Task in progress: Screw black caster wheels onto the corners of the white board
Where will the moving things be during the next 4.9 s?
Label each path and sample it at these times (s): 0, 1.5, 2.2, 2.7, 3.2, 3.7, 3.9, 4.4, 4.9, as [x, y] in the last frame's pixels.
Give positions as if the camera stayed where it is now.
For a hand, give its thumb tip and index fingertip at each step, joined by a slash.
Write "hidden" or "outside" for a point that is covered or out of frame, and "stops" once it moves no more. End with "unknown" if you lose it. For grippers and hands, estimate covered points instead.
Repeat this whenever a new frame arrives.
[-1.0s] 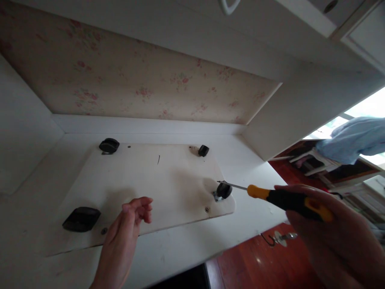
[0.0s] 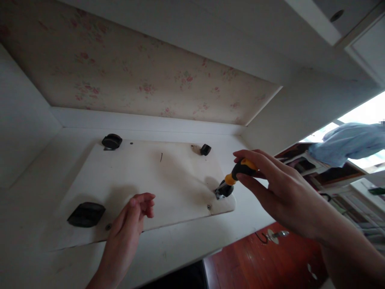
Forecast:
left hand: [137, 199]/[151, 198] [141, 200]/[150, 199] [142, 199]/[151, 199] [142, 200]/[151, 200] stops
right hand: [242, 176]/[232, 157] [237, 171]/[233, 155] [224, 166]/[221, 152] [228, 169]/[221, 157] [228, 171]/[228, 153] [232, 175]/[222, 160] [231, 167]/[231, 161] [234, 176]/[229, 160] [229, 172]/[232, 164]

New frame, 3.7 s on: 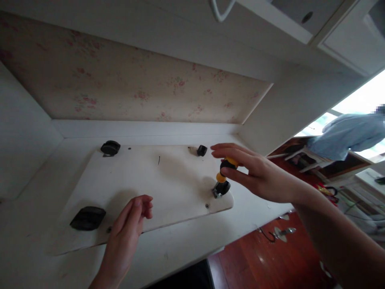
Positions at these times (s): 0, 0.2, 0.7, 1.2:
right hand: [221, 170]/[211, 158] [220, 163]/[220, 158] [223, 171]/[218, 157] [219, 169]/[223, 161]

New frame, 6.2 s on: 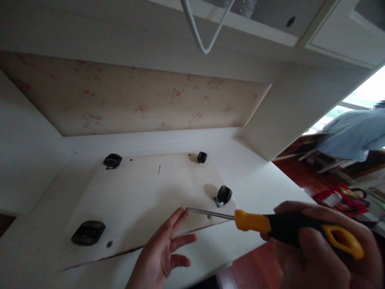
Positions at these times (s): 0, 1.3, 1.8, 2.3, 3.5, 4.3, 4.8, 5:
yellow and black screwdriver: [271, 226] hidden hidden hidden [275, 177] [253, 174] stops
left hand: [173, 222]/[182, 210] [179, 219]/[187, 212] [180, 217]/[180, 205] [171, 216]/[171, 205] [180, 217]/[176, 218] [181, 219]/[178, 220] [182, 222]/[179, 226] [182, 222]/[179, 224]

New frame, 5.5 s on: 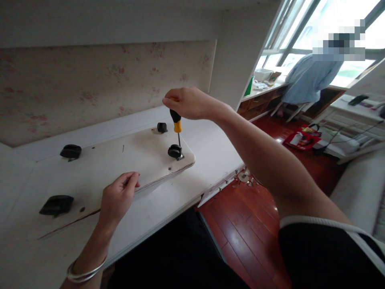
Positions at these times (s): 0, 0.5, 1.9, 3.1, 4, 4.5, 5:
yellow and black screwdriver: [177, 120] [183, 121] [189, 119] [187, 120] [194, 123] stops
right hand: [166, 102]/[168, 107] [175, 111]/[171, 102] [182, 108]/[184, 107] [178, 111]/[183, 107] [186, 112]/[199, 113] [185, 116]/[190, 111] [195, 119]/[190, 112]

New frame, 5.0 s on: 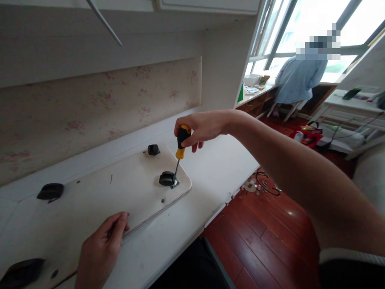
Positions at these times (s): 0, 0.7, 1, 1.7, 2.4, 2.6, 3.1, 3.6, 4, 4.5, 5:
yellow and black screwdriver: [181, 149] [175, 150] [175, 150] [154, 165] [154, 165] [158, 160] [149, 162] [143, 165] [135, 171] [135, 171] [143, 167]
white board with black casters: [106, 210] [106, 210] [105, 209] [93, 202] stops
left hand: [127, 218]/[125, 223] [129, 214]/[128, 218] [125, 218]/[124, 218] [141, 214]/[142, 191] [153, 202]/[155, 184] [153, 202]/[152, 185] stops
right hand: [182, 148]/[177, 140] [158, 146]/[178, 140] [176, 149]/[171, 141] [157, 159]/[154, 156] [152, 162]/[148, 155] [152, 151]/[152, 150] [154, 156]/[142, 155] [119, 156]/[139, 150] [120, 164]/[129, 156] [125, 173]/[127, 162] [131, 162]/[140, 157]

